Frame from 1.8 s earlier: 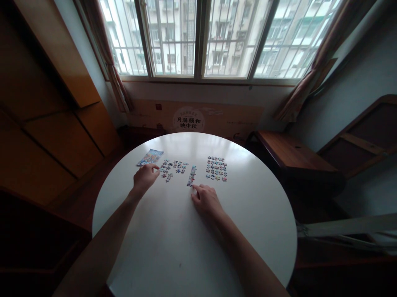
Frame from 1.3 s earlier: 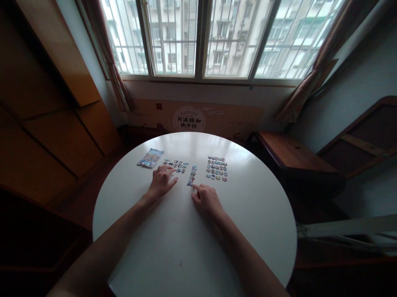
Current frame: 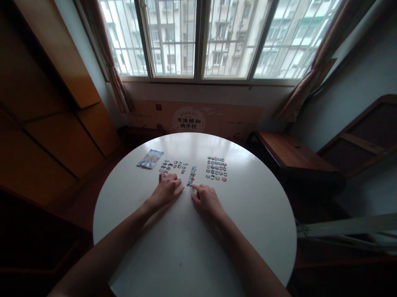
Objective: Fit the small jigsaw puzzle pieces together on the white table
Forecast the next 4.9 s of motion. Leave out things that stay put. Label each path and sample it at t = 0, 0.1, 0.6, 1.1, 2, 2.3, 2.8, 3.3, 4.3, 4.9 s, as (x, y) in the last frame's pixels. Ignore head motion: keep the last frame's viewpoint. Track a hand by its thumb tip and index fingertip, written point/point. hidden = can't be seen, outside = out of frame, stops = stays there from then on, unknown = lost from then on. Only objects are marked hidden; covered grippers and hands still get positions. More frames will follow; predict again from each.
blue jigsaw piece: (182, 183) (184, 186) (184, 187) (185, 188) (185, 191) (186, 191) (186, 184) (187, 185) stops

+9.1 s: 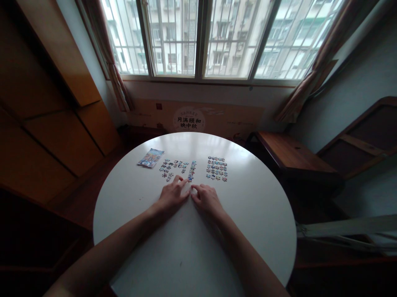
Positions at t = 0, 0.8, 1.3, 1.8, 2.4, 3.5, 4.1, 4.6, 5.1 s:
left hand: (189, 190)/(189, 181) (188, 190)/(188, 183) (188, 190)/(188, 183) (188, 190)/(188, 183) (188, 190)/(188, 183) (188, 190)/(189, 183) (169, 174)/(165, 171) (169, 175)/(167, 173) (168, 176)/(170, 174)

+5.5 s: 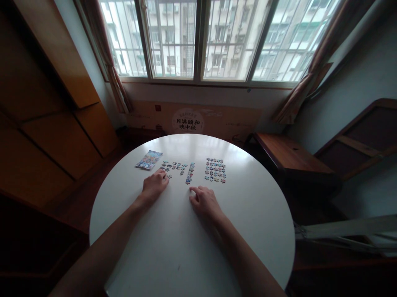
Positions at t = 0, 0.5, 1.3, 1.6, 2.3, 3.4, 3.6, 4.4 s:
dark multicolored jigsaw piece: hidden hidden (157, 172) (155, 176) (155, 180) (186, 188) stops
left hand: (168, 178)/(167, 176) (169, 179)/(168, 176) (157, 178)/(157, 180) (156, 178)/(154, 179) (154, 183)/(153, 182) (187, 188)/(186, 190) (187, 188)/(187, 189) (190, 189)/(189, 191)

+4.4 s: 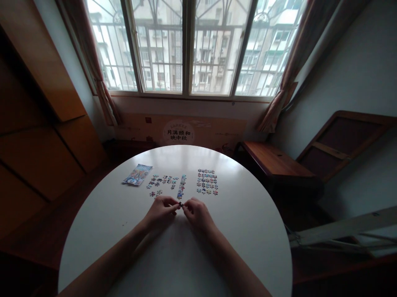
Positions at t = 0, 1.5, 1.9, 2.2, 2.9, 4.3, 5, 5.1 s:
left hand: (181, 205)/(181, 207) (178, 203)/(180, 198) stops
right hand: (184, 207)/(183, 211) (184, 208)/(181, 204) stops

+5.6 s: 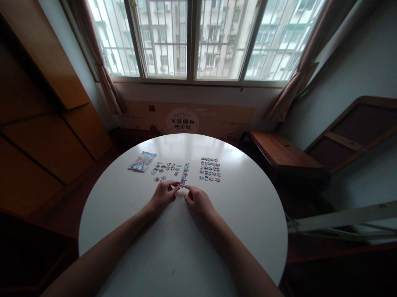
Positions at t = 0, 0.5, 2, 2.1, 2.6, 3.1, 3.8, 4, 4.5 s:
right hand: (186, 195)/(183, 186) (186, 195)/(183, 187) (185, 196)/(183, 185) (185, 196)/(183, 186) (188, 190)/(182, 186) (185, 196)/(179, 189) (184, 197)/(178, 193) stops

